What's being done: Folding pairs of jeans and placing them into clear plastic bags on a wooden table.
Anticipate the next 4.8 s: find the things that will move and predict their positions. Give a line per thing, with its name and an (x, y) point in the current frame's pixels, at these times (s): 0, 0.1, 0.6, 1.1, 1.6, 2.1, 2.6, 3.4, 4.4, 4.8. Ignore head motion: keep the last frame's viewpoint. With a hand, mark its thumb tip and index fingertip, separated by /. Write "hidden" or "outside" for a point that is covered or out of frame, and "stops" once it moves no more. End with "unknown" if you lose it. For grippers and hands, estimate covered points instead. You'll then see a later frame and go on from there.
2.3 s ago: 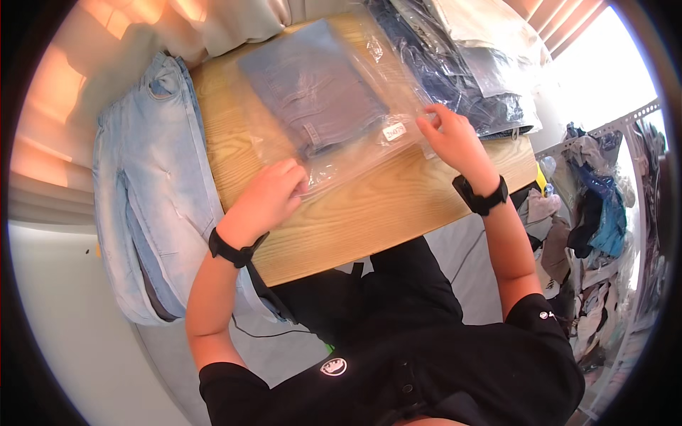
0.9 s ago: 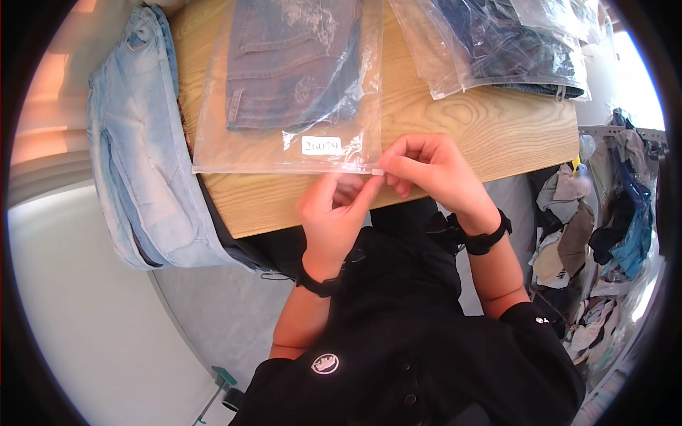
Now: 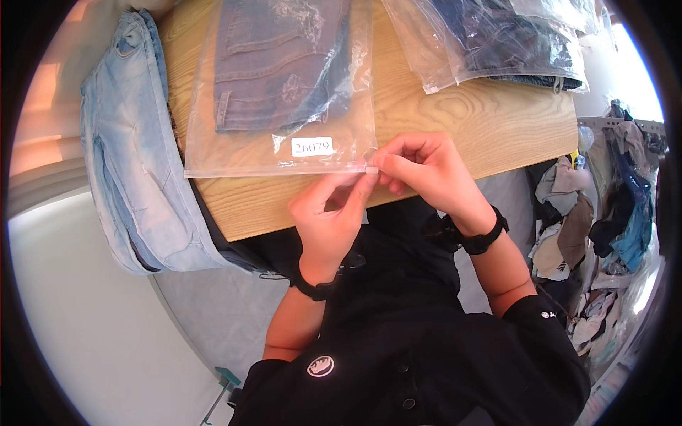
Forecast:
folded blue jeans in labeled clear bag: (283, 66) (275, 66) (284, 62) (290, 68) (292, 72) (292, 75) (291, 75) (322, 85) outside hidden
left hand: (373, 175)/(364, 167) (370, 175)/(358, 177) (378, 183)/(400, 199) (380, 184)/(395, 206) (378, 189)/(374, 191) (383, 186)/(371, 175) (381, 185)/(392, 209) (275, 252)/(293, 262) (357, 193)/(351, 173) (364, 174)/(361, 153)
right hand: (383, 157)/(378, 167) (380, 160)/(377, 168) (391, 175)/(392, 185) (398, 177)/(400, 183) (396, 173)/(407, 199) (398, 172)/(401, 195) (395, 186)/(396, 203) (492, 162)/(479, 181) (578, 137)/(590, 51) unknown

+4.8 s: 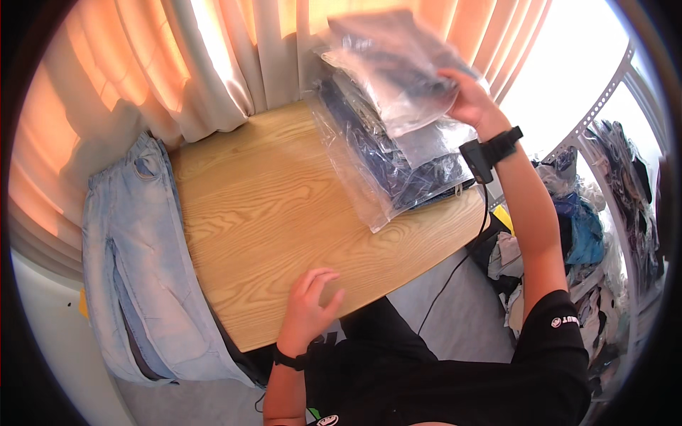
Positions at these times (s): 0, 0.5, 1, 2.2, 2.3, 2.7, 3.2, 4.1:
folded blue jeans in labeled clear bag: (392, 68) (399, 75) stops
faded light blue elastic-waist jeans: (145, 266) (145, 266) (145, 266) (177, 315) (177, 314) (226, 246) (220, 269) (206, 245)
left hand: (342, 290)/(338, 276) (343, 290)/(339, 280) (214, 324)/(201, 320) (183, 405)/(200, 408) (175, 397)/(192, 401) (180, 381)/(186, 377) (216, 401)/(200, 384) (103, 350)/(89, 347)
right hand: (442, 71)/(434, 71) (449, 75)/(441, 77) (424, 223)/(430, 206) (197, 231)/(208, 215) (200, 217)/(210, 208) (300, 107)/(305, 110) (349, 187)/(315, 174) (276, 102)/(281, 88)

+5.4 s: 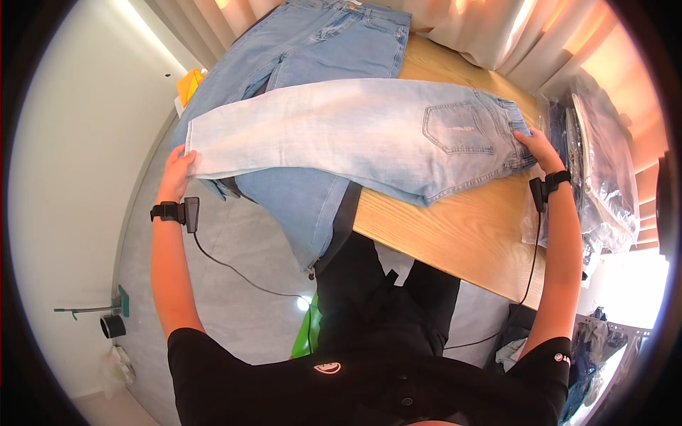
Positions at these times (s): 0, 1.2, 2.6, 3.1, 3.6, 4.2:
faded light blue elastic-waist jeans: (368, 134) (378, 146) (424, 140) stops
left hand: (196, 148)/(194, 144) (182, 170)/(194, 159) (392, 153)/(402, 123) (390, 144)/(399, 127) (388, 138)/(393, 130) (388, 145)/(399, 128)
right hand: (517, 132)/(516, 135) (511, 205)/(507, 193) (502, 148)/(492, 137) stops

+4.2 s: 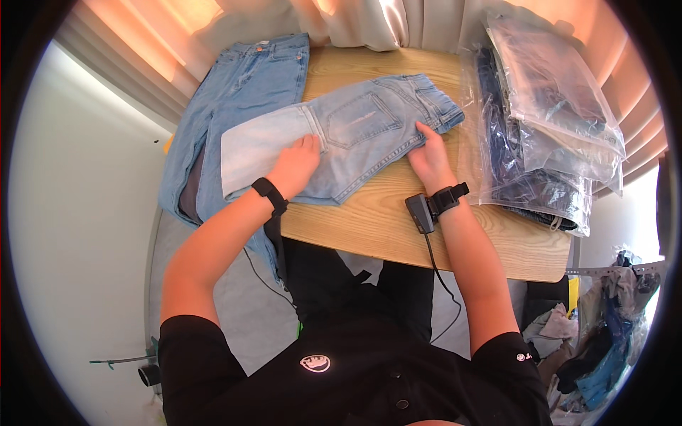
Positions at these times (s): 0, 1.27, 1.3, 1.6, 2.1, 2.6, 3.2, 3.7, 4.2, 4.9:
faded light blue elastic-waist jeans: (339, 142) (347, 144) (349, 143) (290, 144) (294, 159) (294, 163) (354, 170) (385, 173) (387, 178) (380, 177)
left hand: (310, 156)/(316, 138) (362, 203)/(342, 164) (362, 203)/(342, 164) (368, 213)/(355, 178) (237, 207)/(238, 203) (249, 149)/(243, 131) (300, 205)/(299, 213) (344, 196)/(339, 181) (340, 198)/(341, 195) (341, 206)/(332, 183)
right hand: (422, 120)/(414, 112) (435, 114)/(428, 103) (439, 113)/(431, 102) (305, 159)/(283, 120) (305, 182)/(282, 160) (300, 191)/(274, 167) (437, 166)/(431, 146) (364, 236)/(359, 204) (361, 225)/(353, 204) (387, 247)/(395, 214)

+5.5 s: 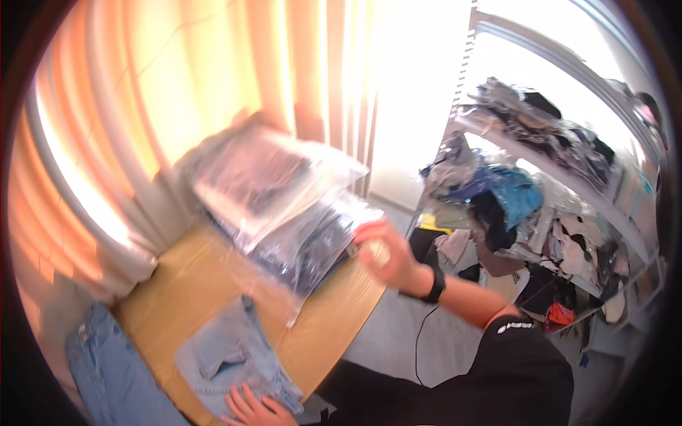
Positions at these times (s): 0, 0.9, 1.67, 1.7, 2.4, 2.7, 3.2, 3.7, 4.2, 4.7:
faded light blue elastic-waist jeans: (234, 364) (234, 364) (234, 364) (234, 364) (234, 364) (234, 364) (234, 364) (232, 389) (261, 381) (301, 383)
clear plastic zip bag: hidden hidden (537, 38) (538, 38) (534, 73) (411, 157) (176, 346) (198, 355) (198, 355) (214, 347)
left hand: (268, 397)/(247, 385) (250, 395)/(234, 389) (251, 394)/(237, 388) (252, 395)/(238, 388) (259, 392)/(241, 385) (263, 393)/(244, 384) (280, 398)/(256, 386) (241, 424)/(228, 406) (331, 404)/(293, 376) (258, 412)/(248, 402)
right hand: (367, 251)/(362, 238) (554, 50)/(553, 38) (547, 62)/(547, 55) (546, 63)/(545, 55) (538, 124)/(541, 121) (469, 185)/(478, 184) (283, 357)/(262, 344) (283, 372)/(273, 352) (309, 399)/(290, 368) (369, 377)/(343, 364)

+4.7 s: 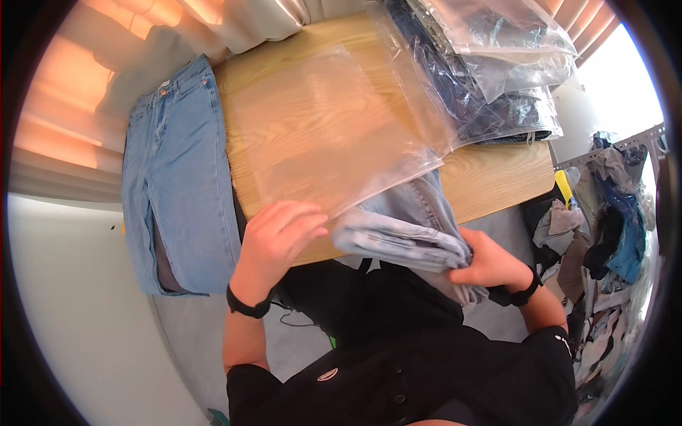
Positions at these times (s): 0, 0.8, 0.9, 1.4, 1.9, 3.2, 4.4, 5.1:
faded light blue elastic-waist jeans: (405, 234) (380, 282) (376, 263) (351, 174) (299, 165) (324, 139) (318, 127) (318, 127)
clear plastic zip bag: (328, 136) (338, 133) (333, 136) (314, 148) (284, 156) (344, 158) (336, 153) (336, 150)
left hand: (322, 235)/(321, 219) (314, 231)/(328, 215) (308, 233)/(326, 216) (323, 250)/(343, 225) (329, 206)/(336, 177) (322, 252)/(310, 235) (329, 261)/(331, 267) (338, 256)/(339, 261)
right hand: (453, 272)/(440, 239) (452, 300)/(426, 280) (446, 292)/(421, 267) (410, 232)/(405, 183) (354, 221)/(351, 153) (359, 199)/(342, 151) (333, 268)/(339, 285) (347, 256)/(350, 274)

